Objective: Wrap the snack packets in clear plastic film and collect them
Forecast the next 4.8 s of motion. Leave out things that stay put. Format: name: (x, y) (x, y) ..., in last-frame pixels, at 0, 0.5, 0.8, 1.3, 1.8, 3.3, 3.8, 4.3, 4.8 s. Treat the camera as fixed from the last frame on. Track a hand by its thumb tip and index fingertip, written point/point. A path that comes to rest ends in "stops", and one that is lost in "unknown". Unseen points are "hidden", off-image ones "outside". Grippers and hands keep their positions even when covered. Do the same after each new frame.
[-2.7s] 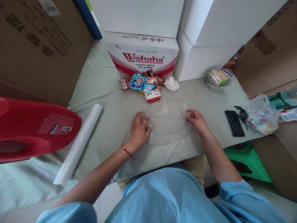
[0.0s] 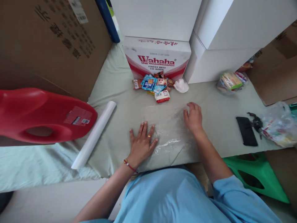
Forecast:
clear plastic film sheet: (167, 129) (164, 136) (165, 133) (165, 133) (165, 133) (165, 120) (161, 117) (163, 123) (166, 126)
white and red snack packet: (162, 97) (162, 97) (161, 97) (178, 109) (165, 127) (166, 126) (169, 126) (165, 125) (164, 127)
left hand: (155, 138)/(154, 126) (153, 127)/(155, 118) (154, 128)/(154, 117) (157, 130)/(154, 116) (151, 137)/(155, 125) (132, 122)/(130, 119) (165, 129)/(170, 126) (161, 127)/(160, 124) (150, 112)/(148, 114)
right hand: (184, 109)/(184, 103) (152, 144)/(148, 139) (166, 103)/(161, 92) (176, 114)/(175, 104) (170, 135)/(167, 124) (186, 110)/(184, 108) (167, 111)/(166, 106) (167, 129)/(164, 130) (168, 133)/(160, 134)

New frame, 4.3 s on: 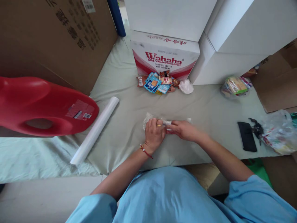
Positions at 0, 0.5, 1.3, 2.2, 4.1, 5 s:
clear plastic film sheet: (167, 123) (170, 127) (176, 126) (162, 124) hidden (238, 78)
white and red snack packet: (167, 125) (167, 127) (168, 126) (161, 124) hidden (238, 78)
left hand: (164, 127)/(163, 124) (154, 111)/(151, 113) (170, 136)/(172, 127) (153, 141)/(155, 141) (173, 132)/(176, 132) (169, 129)/(171, 127)
right hand: (170, 129)/(166, 130) (171, 133)/(162, 134) (184, 127)/(184, 121) (158, 133)/(159, 125) unknown

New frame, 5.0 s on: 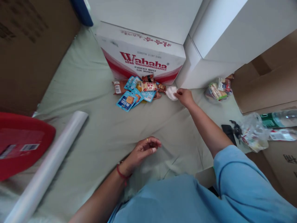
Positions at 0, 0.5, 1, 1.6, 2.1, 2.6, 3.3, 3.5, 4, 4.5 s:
clear plastic film sheet: (171, 93) (156, 129) (146, 132) (121, 122) (201, 215) (165, 134) (166, 142) (167, 139) (168, 138) (165, 137)
small folded wad of plastic film: (171, 93) (158, 128) (181, 124) (173, 109) stops
left hand: (158, 148)/(160, 144) (156, 145)/(154, 139) (145, 137)/(146, 135) (127, 128)/(128, 124) (192, 218)/(195, 204) (165, 142)/(163, 142) (164, 147)/(166, 144) (168, 145)/(166, 143) (167, 142)/(164, 143) (156, 131)/(154, 133)
right hand: (175, 93)/(177, 95) (162, 136)/(162, 136) (181, 129)/(184, 130) (149, 155)/(148, 155) unknown

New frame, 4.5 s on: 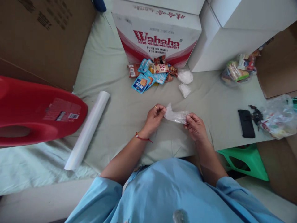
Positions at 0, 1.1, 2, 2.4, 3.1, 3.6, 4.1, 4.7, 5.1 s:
clear plastic film sheet: (176, 115) (173, 116) (171, 119) (173, 119) (175, 110) (176, 102) (173, 107) (175, 116) (167, 121)
left hand: (168, 109)/(165, 112) (167, 110)/(166, 106) (165, 111)/(162, 114) (165, 113)/(161, 115) (153, 105)/(149, 106) (154, 110)/(150, 109) (155, 106)/(156, 96) (153, 108)/(149, 116) (143, 119)/(138, 122)
right hand: (187, 116)/(187, 120) (183, 113)/(183, 115) (188, 114)/(189, 117) (182, 110)/(183, 113) (204, 123)/(206, 122) (194, 99)/(194, 92) (172, 116)/(166, 119) (190, 138)/(184, 137) (190, 139)/(185, 139)

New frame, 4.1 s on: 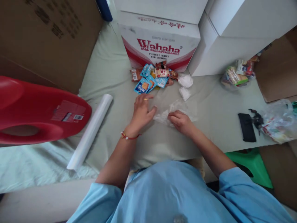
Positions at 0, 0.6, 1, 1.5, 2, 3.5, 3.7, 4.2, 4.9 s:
clear plastic film sheet: (174, 110) (177, 120) (169, 124) (172, 127) (177, 128) (168, 126) stops
left hand: (156, 109)/(157, 99) (154, 111)/(150, 118) (144, 121)/(140, 124) (149, 128)/(156, 123) (151, 123)/(151, 115) (157, 129)/(156, 115) (158, 130)/(153, 114) (155, 130)/(151, 114) (155, 130)/(151, 115)
right hand: (172, 119)/(167, 121) (190, 141)/(184, 140) (190, 142)/(185, 142) (190, 139)/(185, 139) (200, 149)/(194, 145) (171, 144)/(165, 144) (166, 123)/(163, 113) (179, 91)/(177, 92) (188, 81)/(196, 84)

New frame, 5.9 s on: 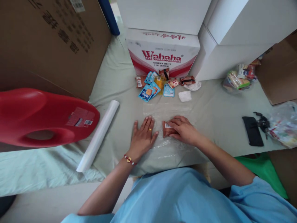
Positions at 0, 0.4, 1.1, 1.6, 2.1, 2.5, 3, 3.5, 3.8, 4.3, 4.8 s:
orange-brown snack packet: (169, 128) (176, 121) (167, 127) stops
dark brown snack packet: (187, 81) (187, 81) (190, 87) (191, 92) (191, 92) (196, 92) (174, 120) (167, 125) (167, 126) (167, 125) (200, 109)
right hand: (171, 135)/(166, 124) (177, 126)/(172, 118) unknown

